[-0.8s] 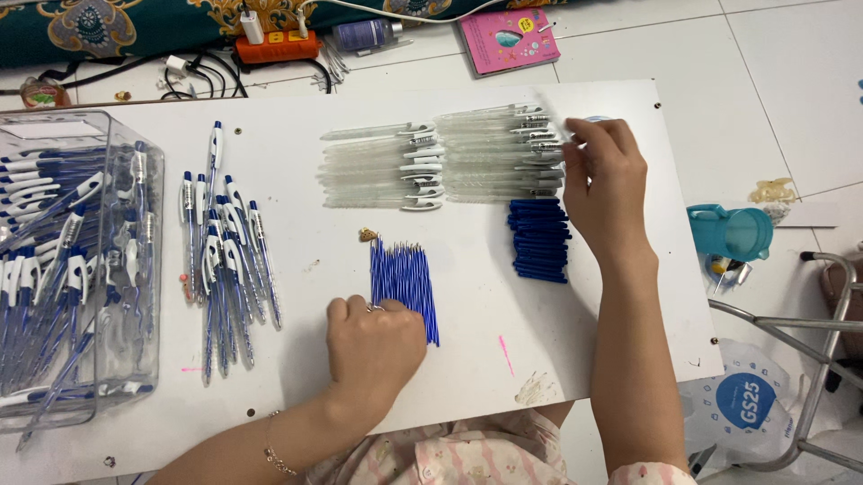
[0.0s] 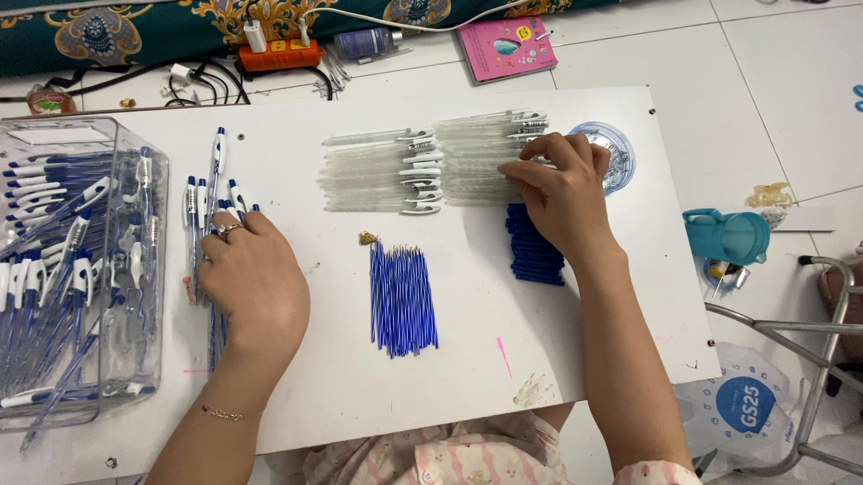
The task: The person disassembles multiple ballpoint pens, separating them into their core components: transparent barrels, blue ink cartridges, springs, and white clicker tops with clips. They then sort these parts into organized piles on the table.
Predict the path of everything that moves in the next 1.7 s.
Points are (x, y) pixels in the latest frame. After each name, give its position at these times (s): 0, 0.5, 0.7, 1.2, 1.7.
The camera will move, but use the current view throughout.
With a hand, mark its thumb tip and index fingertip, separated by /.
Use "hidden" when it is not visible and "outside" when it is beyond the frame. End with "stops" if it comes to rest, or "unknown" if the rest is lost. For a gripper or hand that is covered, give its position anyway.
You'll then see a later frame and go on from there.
blue and white ballpoint pen: (259, 221) (278, 216) (321, 212) (396, 258) (406, 256)
left hand: (259, 264)/(245, 240) (268, 241)/(257, 227) (315, 236)/(308, 218) (396, 258)/(398, 257) (411, 259)/(408, 252)
right hand: (510, 168)/(506, 168) (489, 184)/(488, 183) (452, 213)/(448, 209) (432, 241)/(434, 248) (441, 241)/(445, 243)

